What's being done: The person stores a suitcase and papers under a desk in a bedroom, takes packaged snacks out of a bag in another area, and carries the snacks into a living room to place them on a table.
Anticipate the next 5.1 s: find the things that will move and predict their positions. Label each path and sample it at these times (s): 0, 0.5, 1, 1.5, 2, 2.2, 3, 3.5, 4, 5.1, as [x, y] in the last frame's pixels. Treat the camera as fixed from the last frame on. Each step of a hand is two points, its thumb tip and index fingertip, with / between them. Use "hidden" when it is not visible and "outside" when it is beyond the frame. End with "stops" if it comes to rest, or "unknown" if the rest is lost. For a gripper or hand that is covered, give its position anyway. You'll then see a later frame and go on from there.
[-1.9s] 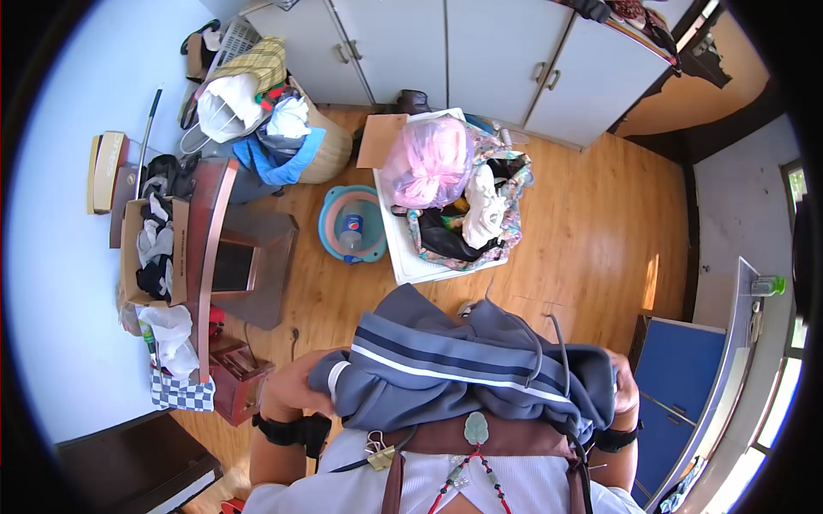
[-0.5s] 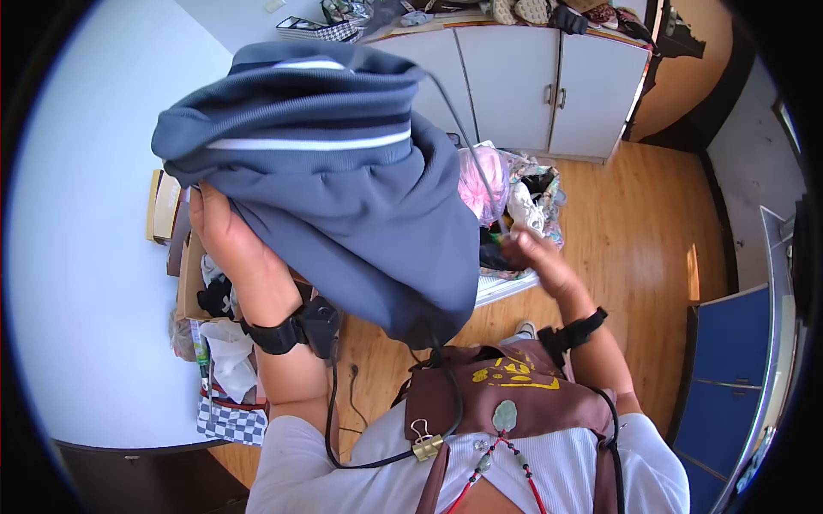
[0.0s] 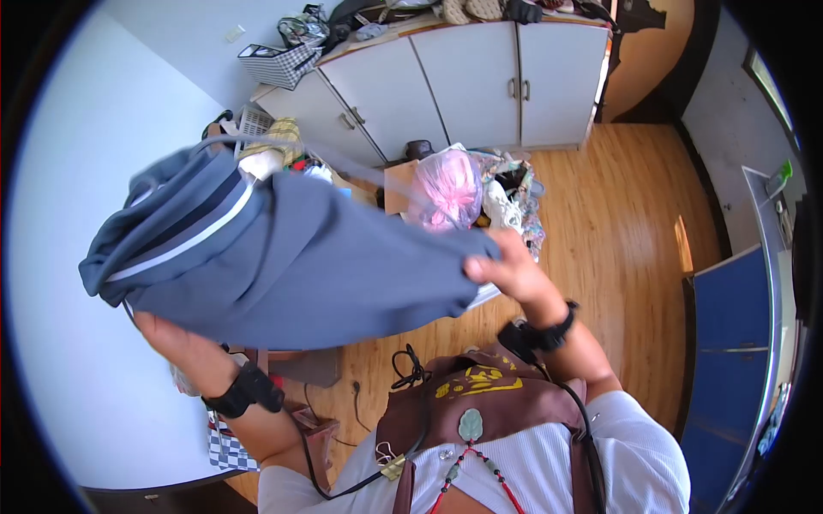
gray garment with striped band: [270, 251] [255, 357] [395, 402] [458, 349] [449, 339] [455, 352] [422, 278] [431, 255] [388, 257] [202, 372]
pink plastic bag: [446, 189] [446, 189] [446, 189] [446, 189] [446, 189] [446, 189] [446, 189] [439, 188] [437, 188] [173, 294]
left hand: [134, 286]/[137, 249] [75, 285]/[106, 164] [372, 277]/[382, 256] [428, 334]/[438, 308] [418, 302]/[445, 287] [433, 335]/[442, 312] [416, 349]/[424, 323] [426, 326]/[432, 319] [399, 314]/[401, 309] [218, 402]/[226, 395]
right hand: [467, 267]/[450, 257] [379, 328]/[375, 331] [345, 400]/[329, 378] [420, 355]/[397, 343] [539, 232]/[525, 189] [469, 329]/[463, 339] [444, 295]/[425, 298] [443, 204]/[449, 209] [441, 198]/[443, 199] [179, 286]/[183, 290]

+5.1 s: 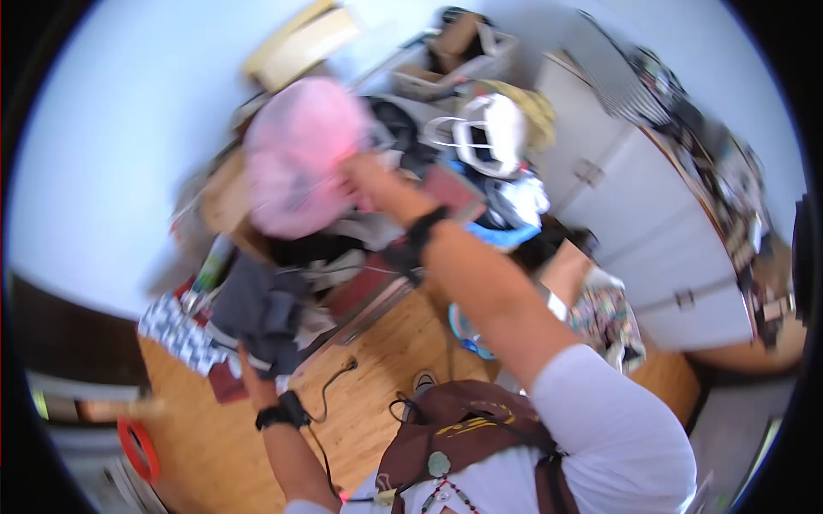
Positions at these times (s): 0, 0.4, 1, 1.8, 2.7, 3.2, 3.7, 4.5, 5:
gray garment with striped band: [261, 312] [280, 309] [302, 330] stops
pink plastic bag: [306, 157] [336, 165] [344, 172] stops
cartoon-patterned duffel bag: [602, 321] [602, 321] [604, 347] [630, 350] [647, 352] [616, 385] [645, 366] [639, 347] [639, 343]
white sneaker: [608, 373] [608, 373] [608, 373] [608, 373] [629, 366] [580, 383] [615, 364] [568, 357] [569, 353]
bunch of snack packets: [586, 365] [586, 365] [586, 365] [586, 365] [623, 346] [592, 398] [630, 382] [643, 354] [643, 354]
left hand: [240, 344]/[254, 333] [235, 344]/[244, 339] [397, 384]/[398, 379] [563, 347]/[563, 339] [592, 318]/[592, 321] [566, 346]/[566, 344] [591, 327]/[588, 327] [570, 335]/[562, 337] [573, 334]/[566, 338]
right hand: [337, 165]/[335, 174] [377, 213]/[371, 205] [606, 395]/[605, 398] [605, 395]/[608, 388] [642, 403]/[639, 411] [619, 429]/[614, 437] [652, 413]/[647, 421] [580, 361]/[582, 365] [582, 350]/[578, 356]

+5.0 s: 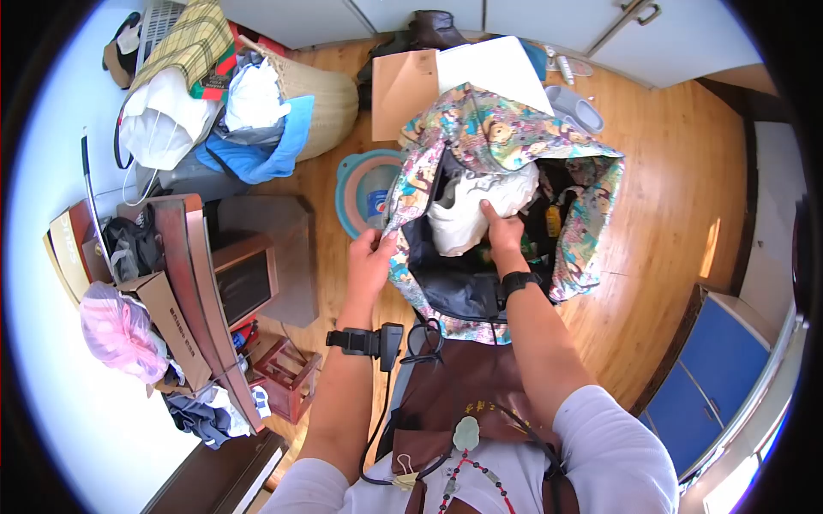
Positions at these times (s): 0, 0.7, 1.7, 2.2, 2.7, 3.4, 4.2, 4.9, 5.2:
cartoon-patterned duffel bag: [499, 212] [510, 206] [515, 211] [514, 213] [523, 214] [520, 216] [498, 221] [528, 218] [528, 218]
white sneaker: [478, 206] [454, 217] stops
bunch of snack packets: [543, 221] [543, 221] [582, 202] [584, 205] [610, 191] [580, 230] [533, 240] [541, 226] [544, 228]
left hand: [394, 234]/[392, 242] [402, 241]/[391, 216] [473, 192]/[478, 188] [506, 177]/[497, 156] [513, 178]/[503, 157] [511, 176]/[501, 158] [403, 190]/[401, 179] [486, 243]/[474, 225] [495, 248]/[482, 213]
right hand: [481, 203]/[489, 207] [502, 214]/[523, 169] [542, 238]/[565, 206] [536, 222]/[563, 220] [558, 246]/[572, 230] [510, 260]/[540, 237] [517, 254]/[523, 232] [516, 252]/[524, 222] [513, 248]/[522, 218]

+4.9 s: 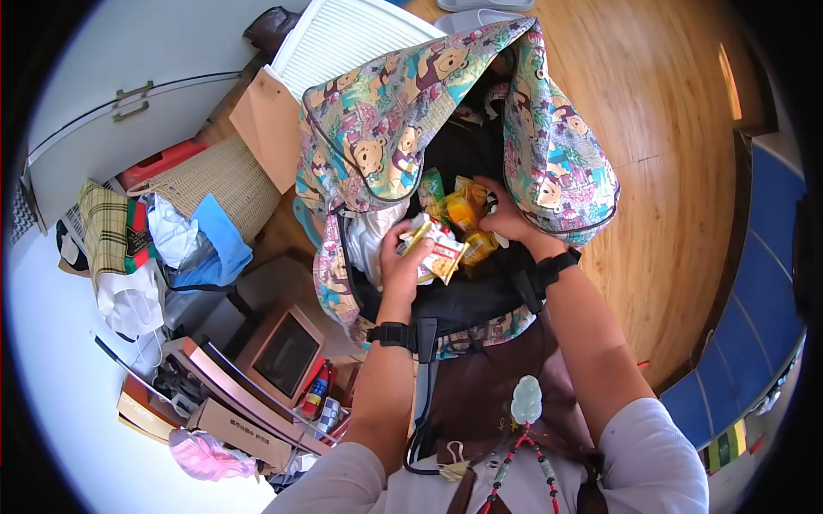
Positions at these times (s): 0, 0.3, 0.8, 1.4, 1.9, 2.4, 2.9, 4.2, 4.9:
bunch of snack packets: [450, 229] [453, 225] [447, 279] [566, 474] [737, 419] hidden hidden hidden hidden
left hand: [432, 244]/[414, 224] [449, 241]/[419, 201] [442, 307]/[419, 246] outside/[548, 445] [736, 457]/[741, 394] unknown
right hand: [483, 227]/[479, 179] [477, 225]/[475, 175] [475, 282]/[471, 217] [592, 474]/[618, 408] [747, 414]/[763, 343] unknown

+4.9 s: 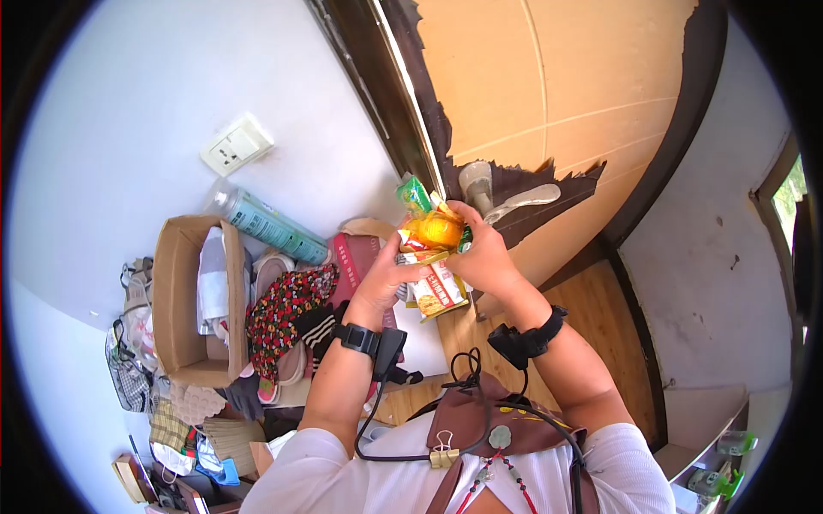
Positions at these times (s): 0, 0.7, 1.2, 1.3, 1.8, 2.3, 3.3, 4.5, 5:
bunch of snack packets: [433, 252] [460, 303] [385, 301] [373, 279] [408, 259] [453, 304] [609, 346] [513, 79] [442, 42]
brown door with peeling tan covering: [553, 122] [576, 89] [568, 67] [580, 62] [615, 133] [650, 185] [697, 216] [697, 216] hidden
left hand: [429, 268]/[419, 223] [459, 329]/[438, 265] [381, 331]/[360, 263] [369, 314]/[350, 247] [396, 289]/[395, 224] [443, 331]/[444, 262] [596, 373]/[608, 304] [518, 84]/[496, 70] [445, 44]/[428, 40]
right hand: [447, 258]/[454, 205] [481, 310]/[479, 259] [412, 306]/[403, 255] [396, 287]/[391, 235] [431, 273]/[433, 221] [470, 327]/[486, 280] [618, 370]/[644, 330] [526, 82]/[518, 65] [454, 42]/[445, 34]

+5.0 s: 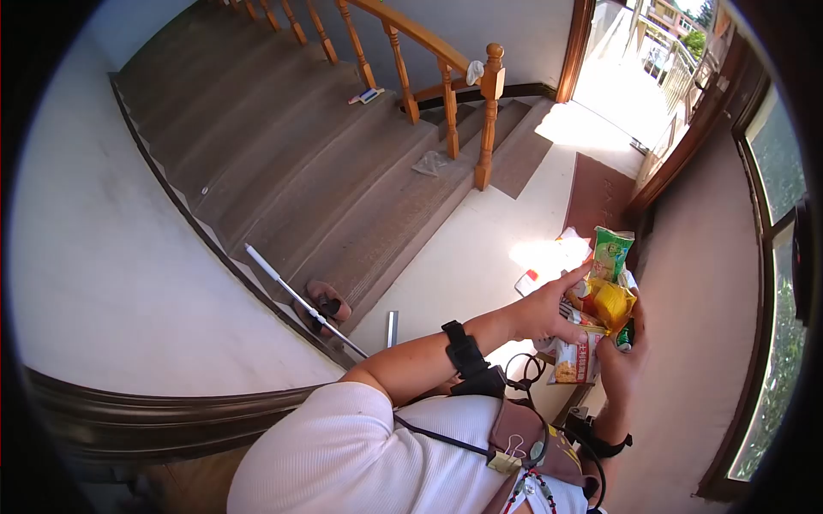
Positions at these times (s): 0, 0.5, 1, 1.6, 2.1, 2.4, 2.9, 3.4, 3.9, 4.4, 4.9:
bunch of snack packets: [597, 308] [604, 131] [589, 37] [623, 30] [613, 15] [612, 15] [606, 7] [598, 8] [610, 12] [589, 2] outside
left hand: [581, 339]/[592, 262] [598, 142]/[593, 110] [587, 39]/[580, 34] [622, 31]/[618, 27] [612, 16]/[606, 14] [611, 15]/[606, 12] [606, 5]/[602, 5] [600, 7]/[595, 8] [610, 10]/[606, 10] [590, 1]/[586, 2] outside
right hand: [609, 339]/[632, 289] [616, 145]/[624, 118] [597, 41]/[600, 31] [629, 33]/[632, 28] [618, 17]/[618, 13] [616, 17]/[617, 14] [610, 8]/[609, 7] [602, 8]/[600, 7] [613, 13]/[612, 12] [592, 2]/[591, 2] outside

